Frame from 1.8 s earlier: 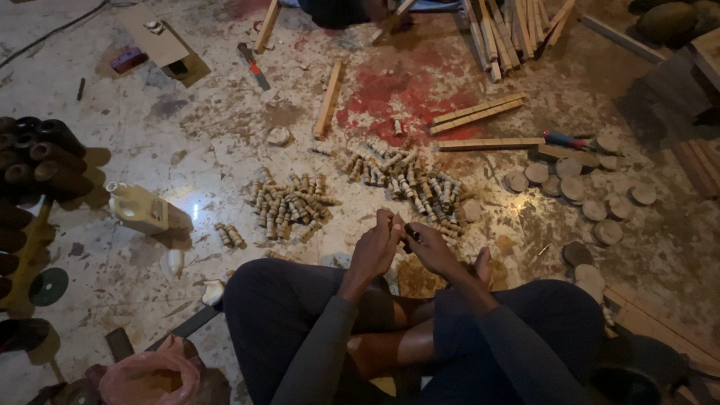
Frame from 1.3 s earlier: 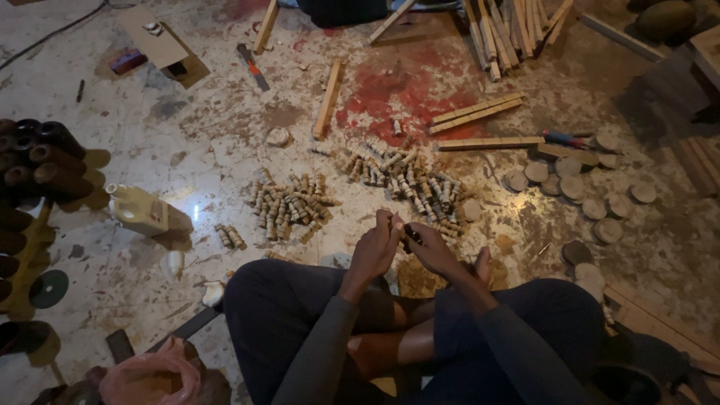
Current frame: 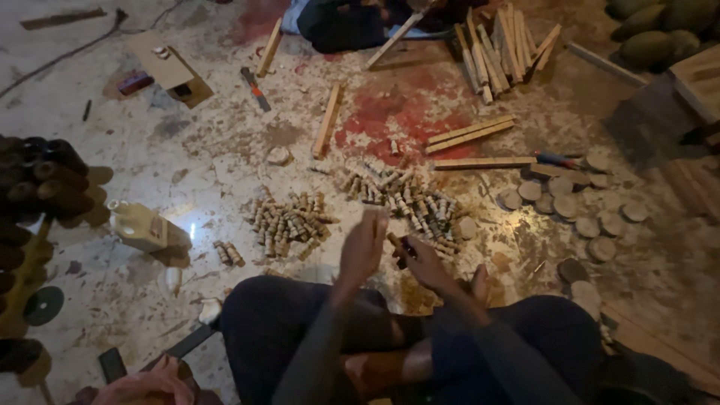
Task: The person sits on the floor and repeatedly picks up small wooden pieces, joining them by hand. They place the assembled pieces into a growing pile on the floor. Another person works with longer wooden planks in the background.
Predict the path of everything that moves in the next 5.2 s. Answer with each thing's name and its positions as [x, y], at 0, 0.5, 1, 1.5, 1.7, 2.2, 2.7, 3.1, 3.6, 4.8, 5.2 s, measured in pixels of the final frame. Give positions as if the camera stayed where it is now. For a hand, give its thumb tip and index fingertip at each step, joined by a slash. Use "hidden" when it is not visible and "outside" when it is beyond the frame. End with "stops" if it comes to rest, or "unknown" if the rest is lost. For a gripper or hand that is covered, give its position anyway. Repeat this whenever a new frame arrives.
small turned wooden piece: [394, 240] [394, 247] [390, 248] [388, 250] [387, 250] [396, 248] [440, 145] [448, 136] [421, 196] [390, 245] [437, 225]
dark folded sandpaper: [404, 250] [401, 255] [398, 256] [397, 257] [396, 257] [401, 265] [454, 152] [465, 143] [428, 203] [399, 252] [440, 234]
left hand: [385, 218]/[381, 212] [393, 243]/[387, 243] [389, 245]/[385, 244] [385, 244]/[385, 245] [385, 244]/[385, 244] [391, 244]/[392, 226] [367, 195]/[380, 127] [381, 196]/[395, 107] [413, 204]/[405, 183] [391, 245]/[390, 241] [321, 198]/[336, 193]
right hand: [397, 251]/[397, 246] [397, 258]/[394, 253] [394, 260]/[392, 255] [393, 259]/[394, 256] [394, 260]/[393, 255] [394, 239]/[382, 247] [472, 159]/[448, 160] [485, 150]/[462, 143] [424, 197]/[416, 192] [394, 253]/[391, 249] [435, 217]/[427, 223]

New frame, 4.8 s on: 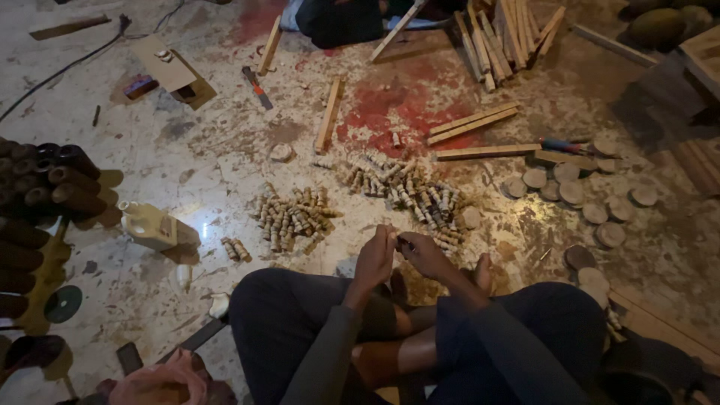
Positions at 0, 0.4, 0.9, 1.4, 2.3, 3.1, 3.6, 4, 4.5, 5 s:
small turned wooden piece: [395, 237] [441, 216] [391, 235] [393, 239] [391, 237] [392, 237] [393, 239] [393, 236] [401, 228] [397, 229]
dark folded sandpaper: [404, 244] [444, 225] [401, 246] [400, 247] [399, 251] [401, 244] [401, 245] [398, 246] [406, 239] [403, 243]
left hand: [395, 237]/[394, 233] [323, 192]/[339, 187] [385, 226]/[388, 225] [391, 231]/[392, 234] [386, 229]/[389, 230] [386, 230]/[390, 233] [387, 227]/[392, 229] [389, 230]/[391, 223] [251, 76]/[251, 62] [237, 43]/[213, 21]
right hand: [399, 245]/[396, 241] [438, 207]/[431, 214] [394, 241]/[393, 241] [391, 245]/[389, 245] [395, 244]/[392, 251] [396, 244]/[396, 244] [395, 246]/[393, 244] [395, 232]/[385, 234] [407, 220]/[396, 220] [403, 223]/[395, 228]

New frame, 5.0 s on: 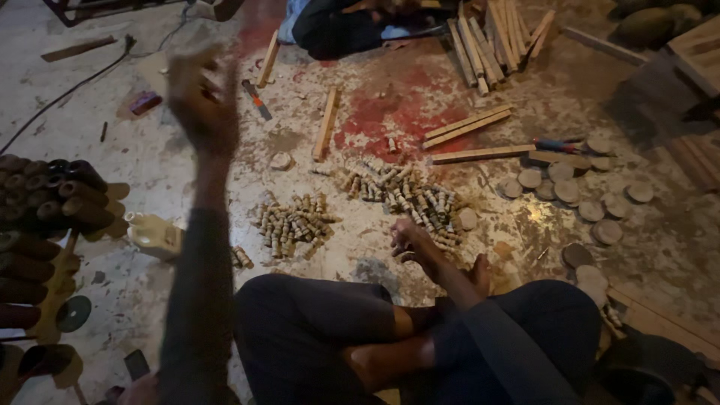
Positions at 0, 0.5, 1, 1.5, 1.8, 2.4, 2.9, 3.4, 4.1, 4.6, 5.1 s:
left hand: [233, 58]/[210, 39] outside [407, 246]/[406, 219] [394, 244]/[401, 228] [388, 231]/[388, 222] [392, 238]/[386, 233] [390, 235]/[390, 237] [389, 233]/[388, 234] [385, 234]/[387, 235] [382, 230]/[386, 232] [381, 229]/[386, 229]
right hand: [402, 226]/[394, 231] [399, 229]/[392, 230] [398, 235]/[391, 234] [398, 227]/[389, 243] [391, 236]/[389, 246] [391, 243]/[390, 238] [394, 246]/[392, 245] [390, 246]/[386, 249] [393, 250]/[393, 246] [394, 247]/[391, 242] [394, 243]/[394, 249]

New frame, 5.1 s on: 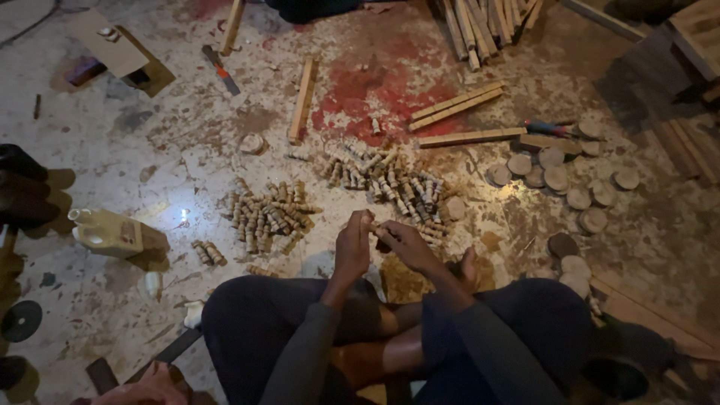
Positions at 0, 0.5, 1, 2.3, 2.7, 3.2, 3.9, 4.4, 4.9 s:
small turned wooden piece: [376, 228] [379, 226] [378, 227] [392, 213] [384, 228] [381, 229] [377, 223] [380, 220] [382, 228]
dark folded sandpaper: [384, 241] [388, 239] [388, 236] [409, 214] [391, 233] [388, 233] [386, 228] [393, 226] [389, 232]
left hand: [365, 220]/[369, 218] [368, 218]/[373, 218] [366, 216]/[372, 214] [346, 208]/[360, 207] [380, 229]/[380, 219] [378, 224]/[376, 221] [368, 216]/[367, 211] [276, 103]/[290, 91] [376, 224]/[376, 217]
right hand: [378, 233]/[377, 238] [380, 228]/[378, 234] [374, 231]/[376, 226] [391, 207]/[395, 211] [377, 232]/[375, 234] [381, 239]/[377, 231] [383, 233]/[384, 226] [381, 227]/[383, 217] [382, 234]/[379, 227]

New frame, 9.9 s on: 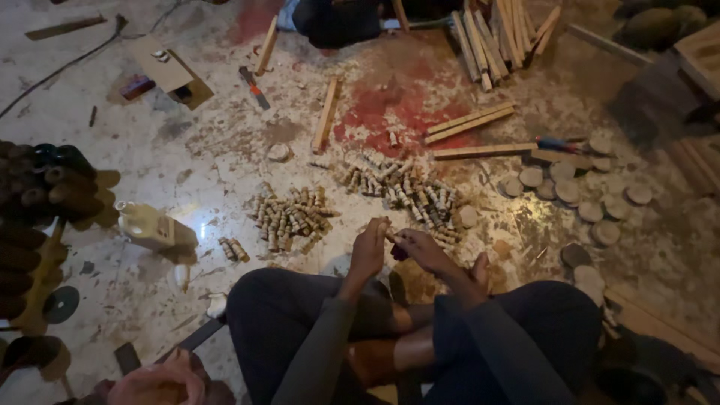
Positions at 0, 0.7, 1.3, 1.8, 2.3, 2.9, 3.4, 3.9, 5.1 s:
small turned wooden piece: [390, 236] [389, 232] [391, 232] [389, 233] [388, 233] [388, 233] [388, 230] [412, 217] [393, 234]
dark folded sandpaper: [398, 249] [402, 239] [399, 242] [400, 238] [398, 238] [396, 240] [400, 237] [423, 222] [399, 238]
left hand: [386, 222]/[389, 220] [382, 219]/[388, 218] [386, 223]/[389, 219] [387, 222]/[388, 216] [383, 220]/[390, 222] [383, 221]/[385, 219] [383, 217]/[390, 222] [358, 203]/[375, 201] [390, 224]/[391, 225]
right hand: [393, 238]/[392, 242] [393, 238]/[396, 236] [392, 237]/[391, 238] [392, 240]/[393, 237] [394, 240]/[394, 234] [391, 241]/[389, 235] [392, 235]/[393, 233] [403, 220]/[406, 214] [393, 242]/[391, 237]

